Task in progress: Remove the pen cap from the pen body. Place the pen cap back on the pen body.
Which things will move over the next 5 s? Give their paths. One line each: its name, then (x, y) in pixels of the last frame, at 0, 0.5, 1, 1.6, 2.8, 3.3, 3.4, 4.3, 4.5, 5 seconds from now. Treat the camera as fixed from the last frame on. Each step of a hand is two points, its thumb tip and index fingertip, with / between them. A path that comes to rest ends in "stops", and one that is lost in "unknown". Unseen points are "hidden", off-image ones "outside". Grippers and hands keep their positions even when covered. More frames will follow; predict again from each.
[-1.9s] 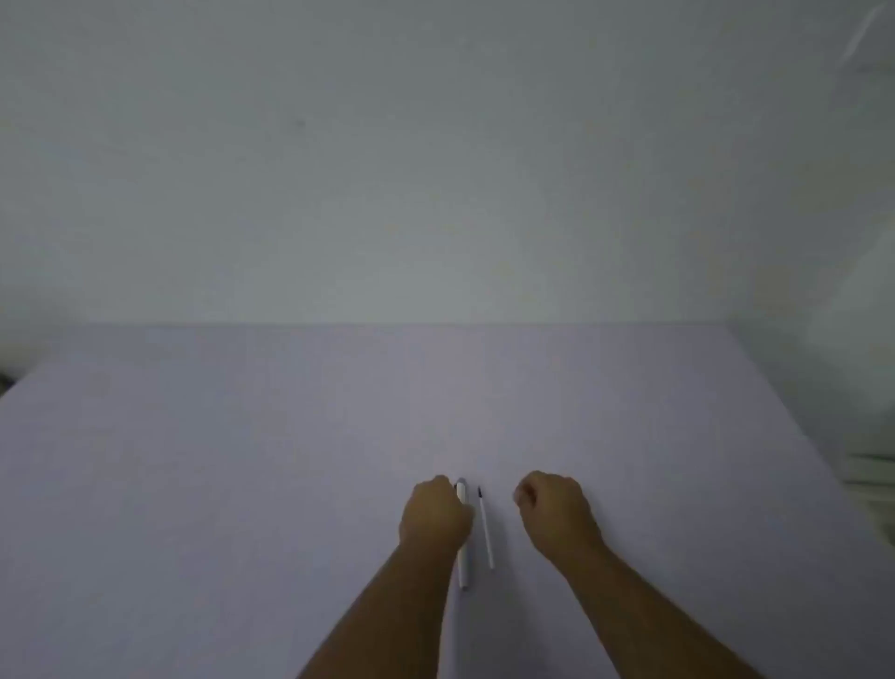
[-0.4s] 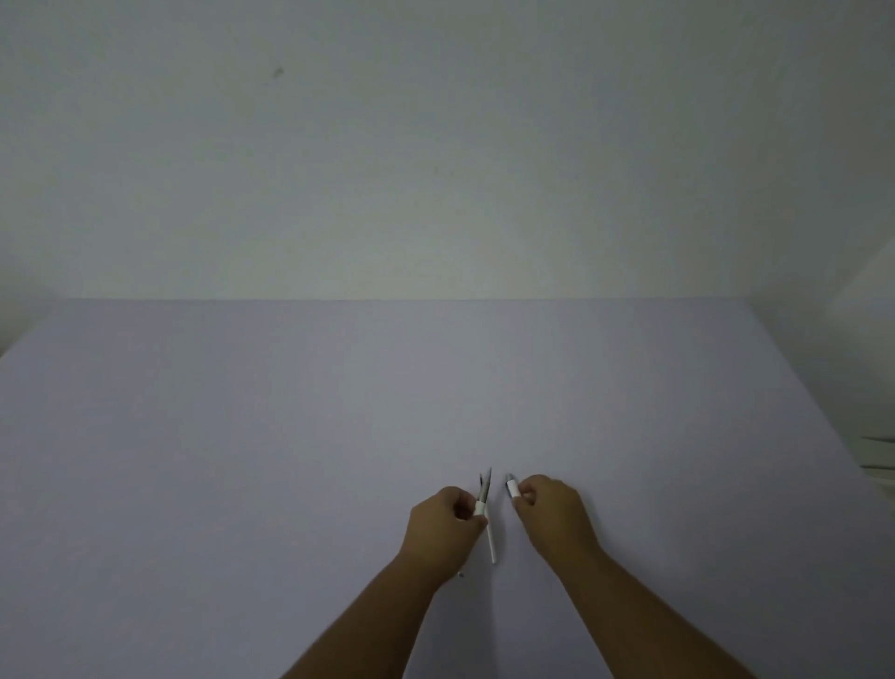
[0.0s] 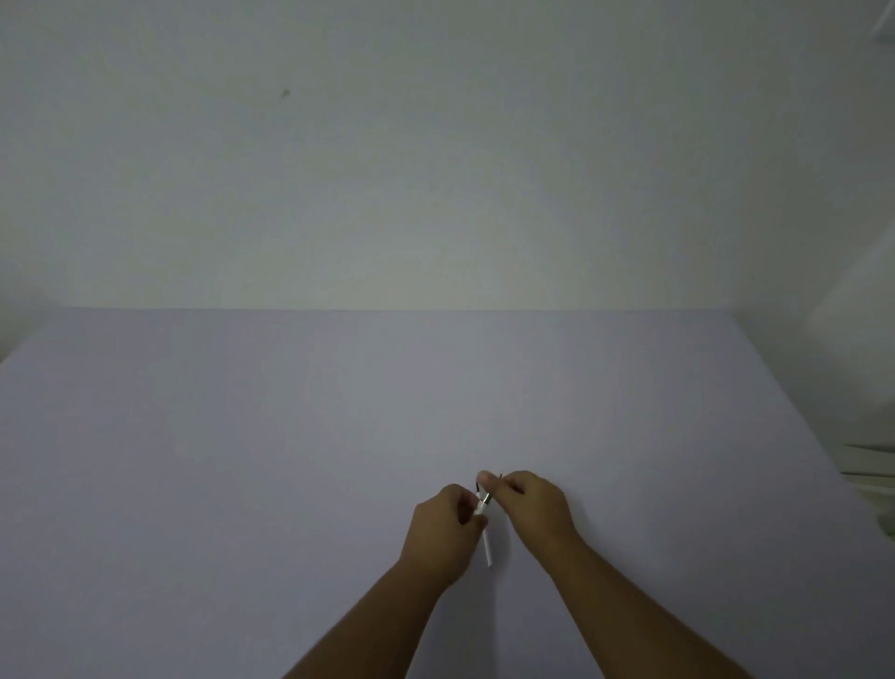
white pen barrel: (475, 515) (485, 509) (489, 510) (487, 503) (486, 495) (485, 492) (486, 492) (465, 513) (467, 512) (485, 506)
silver pen tip section: (487, 497) (502, 488) (516, 486) (515, 483) (514, 476) (512, 475) (520, 463) (536, 513) (537, 512) (539, 528)
clear refill with dark ink: hidden hidden hidden hidden hidden hidden hidden (490, 487) (492, 486) (508, 490)
left hand: (478, 505)/(477, 504) (481, 507)/(492, 507) (482, 510)/(493, 509) (484, 499)/(492, 502) (484, 493)/(491, 496) (485, 491)/(490, 491) (486, 490)/(494, 491) (464, 512)/(485, 506) (465, 512)/(486, 505) (487, 507)/(506, 498)
right hand: (483, 472)/(496, 503) (489, 473)/(486, 485) (500, 484)/(496, 483) (504, 479)/(501, 476) (506, 471)/(504, 471) (500, 471)/(498, 472) (513, 458)/(509, 460) (542, 510)/(539, 513) (542, 512)/(539, 510) (513, 473)/(508, 480)

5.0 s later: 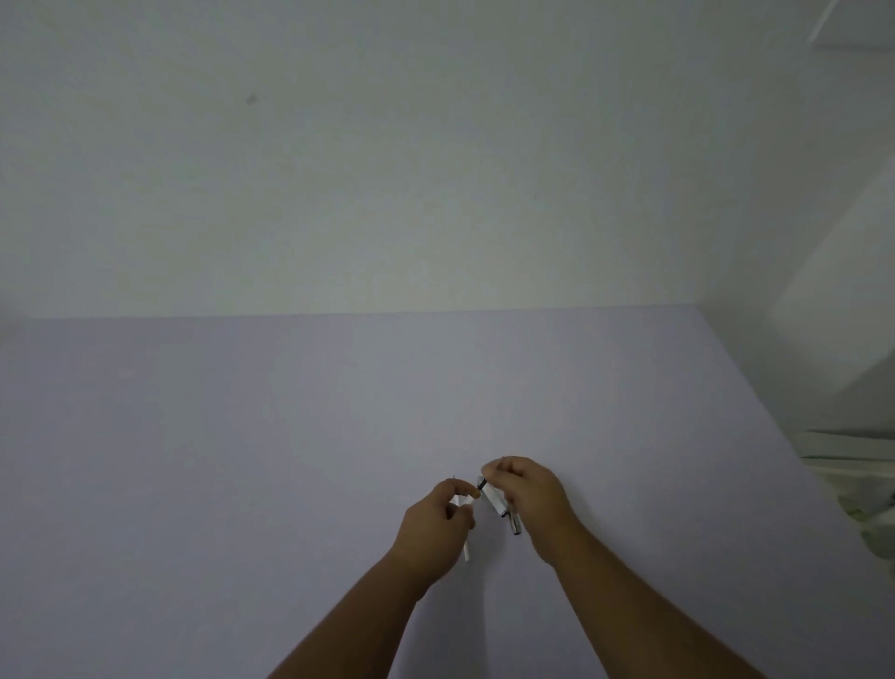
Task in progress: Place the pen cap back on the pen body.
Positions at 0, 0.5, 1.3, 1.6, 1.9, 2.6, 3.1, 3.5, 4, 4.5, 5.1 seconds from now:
white pen barrel: (460, 503) (439, 507) (414, 519) (411, 524) (421, 523) (462, 505) (443, 511) (439, 513) (451, 515) (459, 511) (459, 499)
silver pen tip section: (515, 522) (515, 522) (515, 522) (515, 522) (515, 522) (515, 522) (511, 516) (508, 514) (507, 461) (499, 479) (489, 478)
clear refill with dark ink: (481, 486) (534, 518) (517, 515) stops
white refill with black tip: (466, 543) (466, 543) (453, 504) (463, 514) (461, 474) (477, 488) (457, 492) (454, 493) (468, 500) (476, 501) hidden
left hand: (462, 503)/(480, 493) (439, 508)/(452, 497) (417, 516)/(422, 516) (416, 521)/(421, 520) (427, 518)/(430, 520) (468, 503)/(473, 503) (455, 498)/(461, 506) (451, 497)/(457, 508) (463, 504)/(469, 512) (474, 497)/(480, 506) (477, 491)/(472, 501)
right hand: (486, 469)/(482, 475) (521, 492)/(528, 503) (466, 520)/(466, 505) (471, 516)/(475, 495) (467, 472)/(460, 479) (487, 461)/(486, 472) (509, 537)/(510, 500) (508, 532)/(509, 503) (497, 475)/(508, 451) (483, 487)/(502, 469) (474, 466)/(475, 480)

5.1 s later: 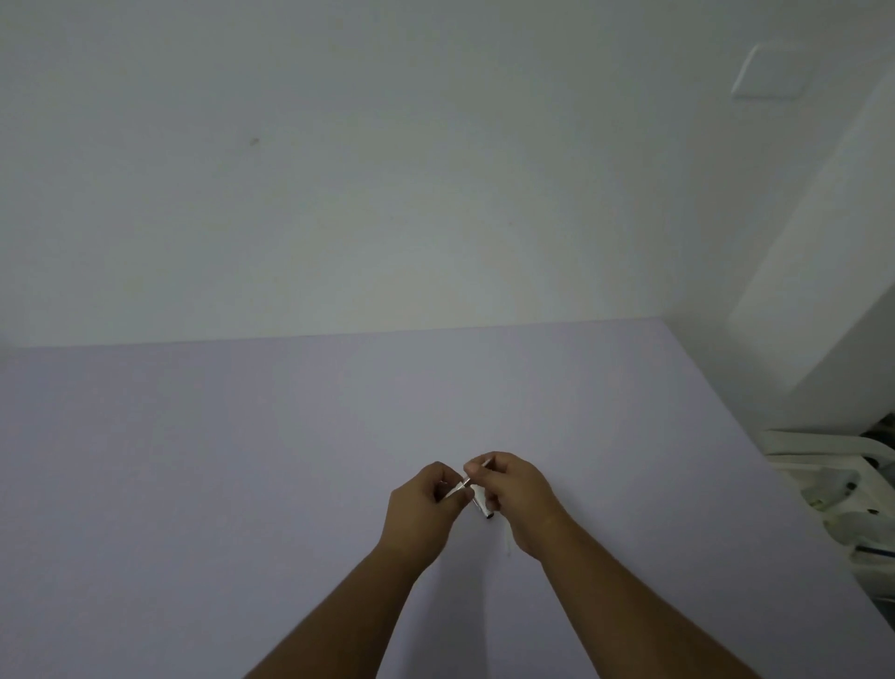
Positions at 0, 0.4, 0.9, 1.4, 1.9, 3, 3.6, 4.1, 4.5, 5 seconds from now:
white pen barrel: (452, 493) (455, 491) (454, 489) (455, 485) (459, 488) (460, 486) (447, 482) (429, 523) (440, 529) (450, 529)
white pen cap with clip: (482, 503) (482, 503) (482, 503) (482, 503) (482, 503) (482, 503) (482, 503) (470, 485) (469, 448) (460, 470)
silver pen tip section: (478, 470) (481, 476) (480, 470) (478, 469) (481, 471) (482, 468) (460, 461) (434, 475) (447, 480) hidden
left hand: (468, 485)/(464, 493) (469, 485)/(463, 495) (466, 483)/(460, 489) (468, 481)/(460, 490) (473, 483)/(463, 492) (473, 483)/(463, 490) (445, 488)/(453, 485) (432, 510)/(435, 501) (447, 514)/(447, 505) (459, 514)/(458, 511)
right hand: (464, 463)/(466, 476) (462, 458)/(480, 485) (464, 467)/(464, 474) (465, 459)/(469, 473) (462, 460)/(473, 484) (466, 460)/(471, 471) (474, 439)/(477, 456) (471, 471)/(477, 474) (468, 430)/(460, 441) (458, 454)/(453, 461)

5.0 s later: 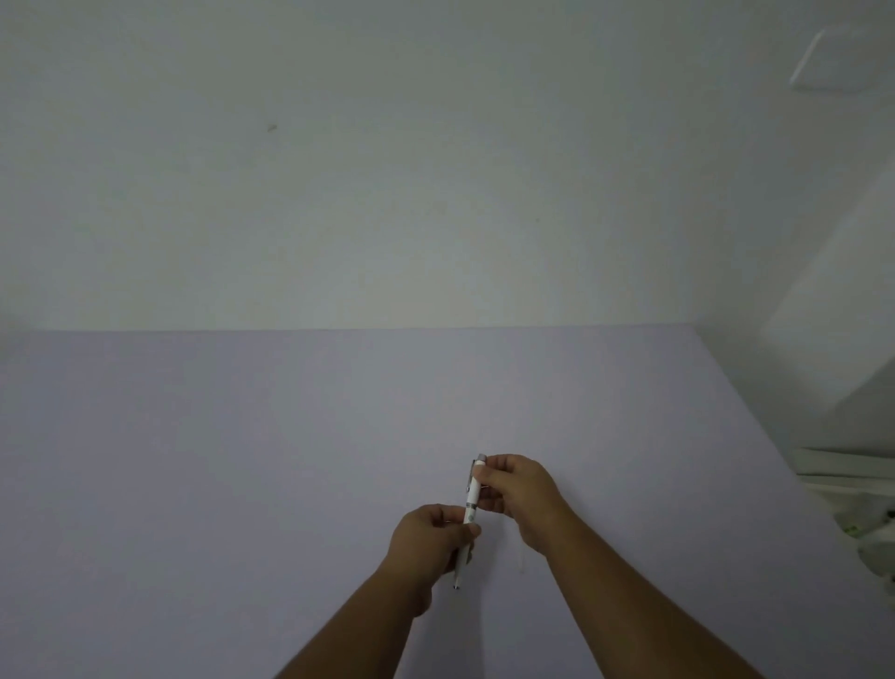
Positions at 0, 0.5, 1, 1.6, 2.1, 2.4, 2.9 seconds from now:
white pen barrel: (464, 546) (475, 555) (474, 542) (480, 555) stops
white pen cap with clip: (475, 480) (487, 490) (471, 486) (478, 502) stops
right hand: (474, 466)/(469, 473) (485, 477)/(480, 481) (520, 510)/(525, 514) (518, 541)/(512, 535) stops

